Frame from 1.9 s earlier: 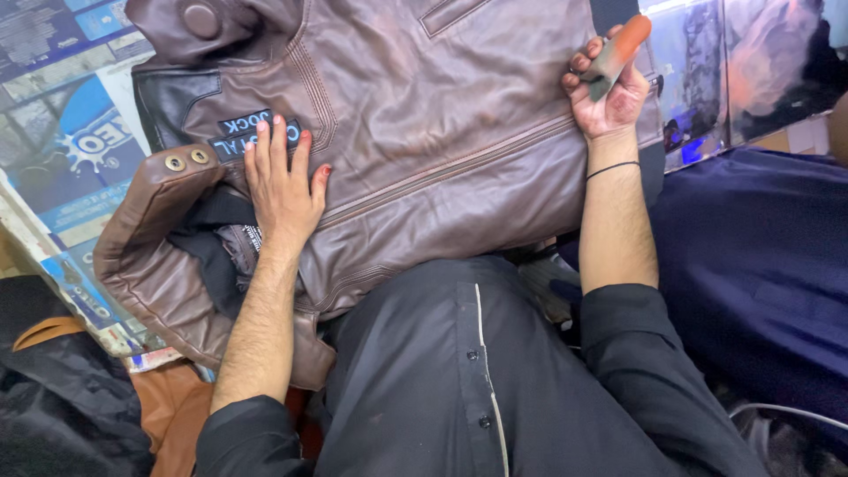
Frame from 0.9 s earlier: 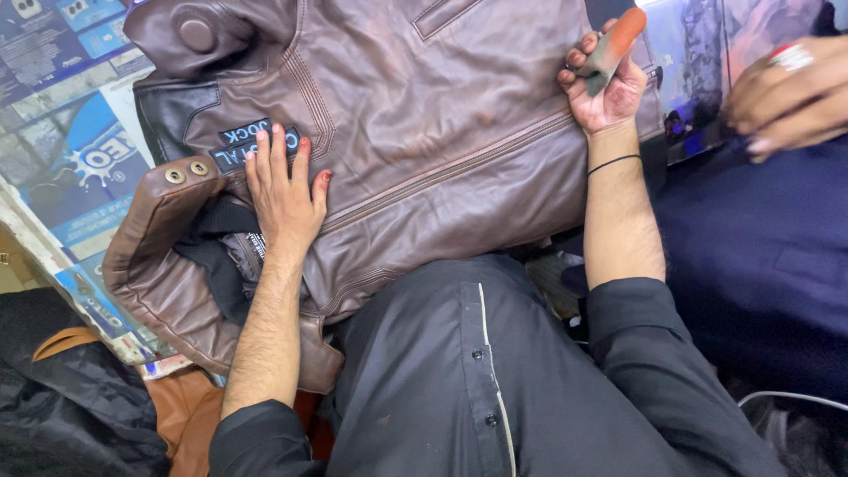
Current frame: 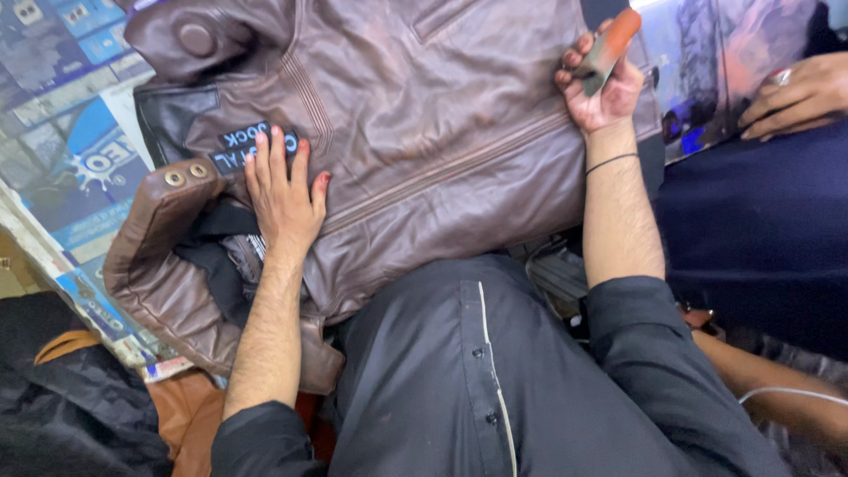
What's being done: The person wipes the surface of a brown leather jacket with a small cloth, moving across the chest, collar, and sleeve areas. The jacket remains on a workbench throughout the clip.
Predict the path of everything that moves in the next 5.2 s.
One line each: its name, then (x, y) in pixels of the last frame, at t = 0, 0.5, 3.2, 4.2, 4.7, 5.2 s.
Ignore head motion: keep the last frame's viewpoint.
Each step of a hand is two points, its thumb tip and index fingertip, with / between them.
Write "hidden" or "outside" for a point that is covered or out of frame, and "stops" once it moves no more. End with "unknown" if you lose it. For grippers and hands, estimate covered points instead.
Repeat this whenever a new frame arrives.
small green cloth with orange stain: (607, 50) hidden hidden (509, 0) outside outside
left hand: (328, 178)/(305, 144) (335, 179)/(310, 145) (482, 75)/(516, 30) (491, 66)/(516, 27) (487, 65)/(516, 17) (488, 35)/(499, 14)
right hand: (631, 48)/(607, 35) (629, 89)/(604, 90) unknown

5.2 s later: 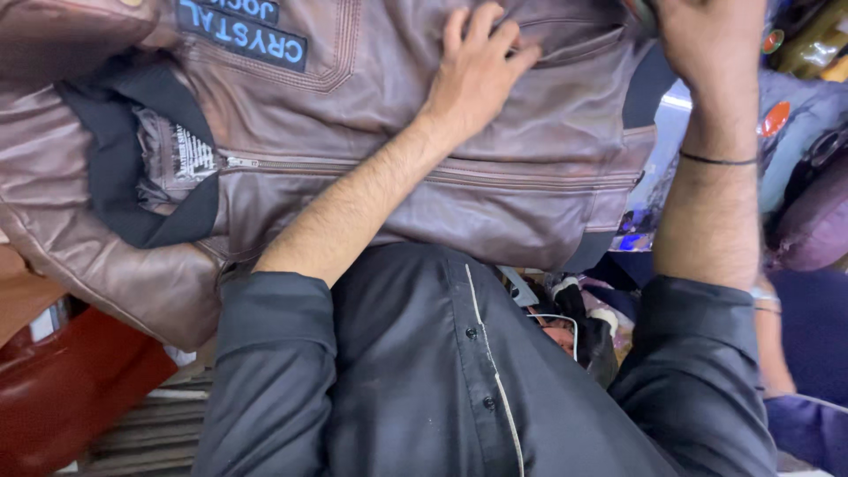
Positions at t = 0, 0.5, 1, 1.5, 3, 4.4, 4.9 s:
brown leather jacket: (378, 117) (378, 117) (378, 117) (378, 117) (378, 117) (402, 149) (415, 126)
small green cloth with orange stain: (641, 13) (630, 80) (679, 74) (602, 116) (552, 77) (629, 111) (627, 126)
left hand: (515, 67)/(535, 54) (505, 77)/(524, 57) (518, 108)/(534, 91) (513, 112)/(521, 99) (480, 105)/(507, 83) unknown
right hand: outside (628, 69)/(637, 63) (685, 59)/(678, 44) (595, 113)/(600, 94) (561, 82)/(544, 69) (623, 108)/(651, 97) (650, 130)/(657, 113)

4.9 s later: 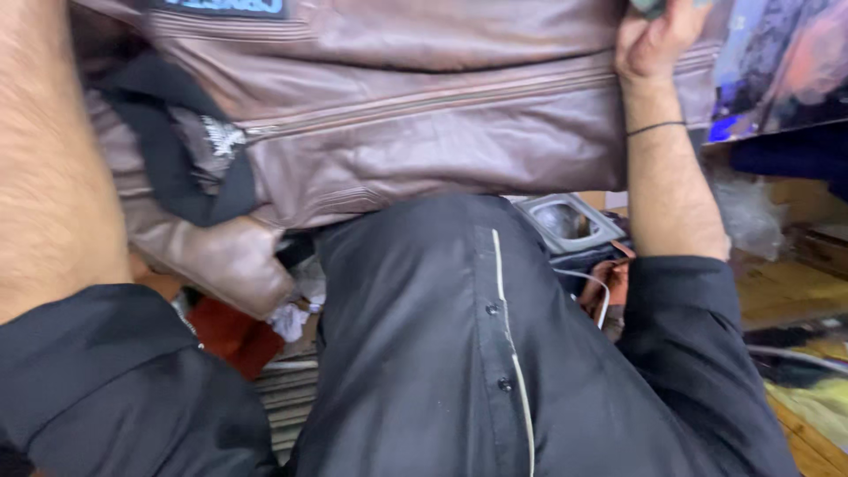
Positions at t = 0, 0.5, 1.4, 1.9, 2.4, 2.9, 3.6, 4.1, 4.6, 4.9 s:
brown leather jacket: (391, 73) (390, 71) (364, 83) (345, 93) stops
small green cloth with orange stain: (652, 7) outside outside outside (315, 2) outside (308, 5) outside (285, 1) outside
right hand: (683, 5)/outside outside outside outside (301, 4)/outside outside (334, 10)/outside (329, 7)/outside (342, 6)/outside outside

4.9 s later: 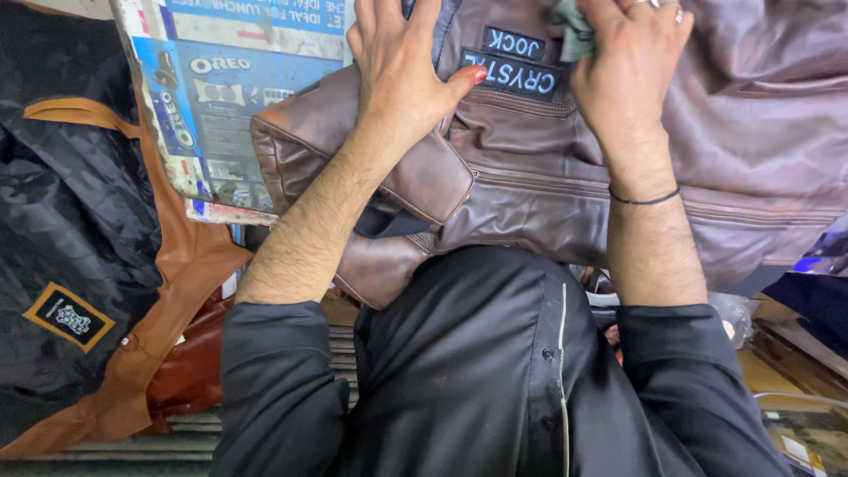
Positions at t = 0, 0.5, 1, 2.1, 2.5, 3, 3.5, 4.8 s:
small green cloth with orange stain: (574, 29) (551, 27) (555, 23) (598, 41) (561, 63) (616, 32) (584, 46) (517, 59)
left hand: (479, 73)/outside (475, 74)/outside (473, 74)/outside (472, 75)/outside (471, 73)/outside (464, 74)/outside (435, 28)/outside (447, 3)/outside
right hand: (613, 60)/(589, 19) (574, 34)/(539, 2) (567, 40)/(532, 23) (609, 65)/(590, 37) (591, 71)/(560, 44) (633, 60)/(619, 19) (589, 39)/(591, 12) (500, 66)/(512, 56)

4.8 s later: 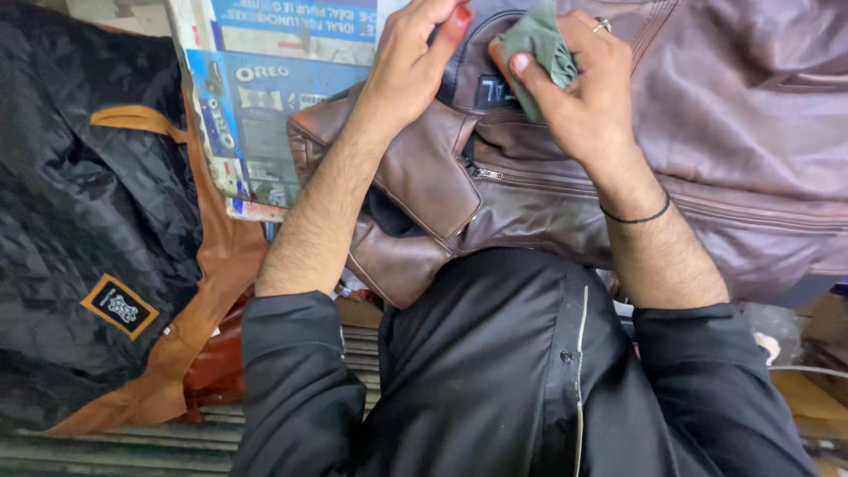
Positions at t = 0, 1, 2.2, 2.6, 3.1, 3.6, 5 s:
small green cloth with orange stain: (537, 56) (561, 20) (497, 53) (572, 5) outside (488, 41) (474, 36)
left hand: (465, 10)/(468, 2) (447, 5)/(452, 9) (446, 8)/(450, 13) outside (450, 30)/outside (402, 37)/outside (398, 52)/(390, 24)
right hand: (519, 64)/(531, 53) (538, 32)/(543, 10) (517, 42)/(484, 29) (604, 7)/outside outside (479, 66)/(482, 38) (506, 41)/(461, 29)

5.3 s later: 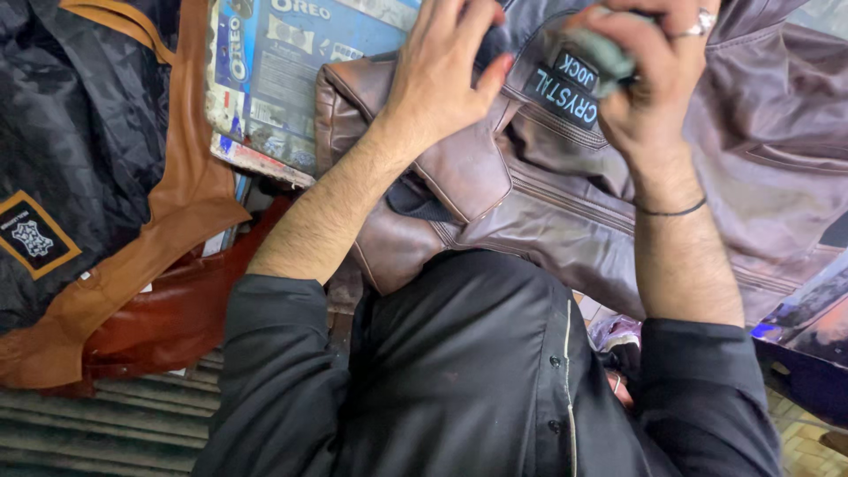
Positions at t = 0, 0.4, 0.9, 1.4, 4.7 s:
brown leather jacket: (607, 175) (582, 173) (615, 161) (605, 169) (573, 96)
small green cloth with orange stain: (599, 53) (633, 89) (637, 83) (606, 40) (780, 268)
left hand: (504, 61)/(491, 19) (552, 40)/(509, 12) (558, 58)/(529, 71) (558, 51)/(524, 69) unknown
right hand: (600, 55)/(601, 31) (652, 89)/(651, 57) (598, 106)/(615, 94) (580, 105)/(561, 96) (796, 272)/(813, 264)

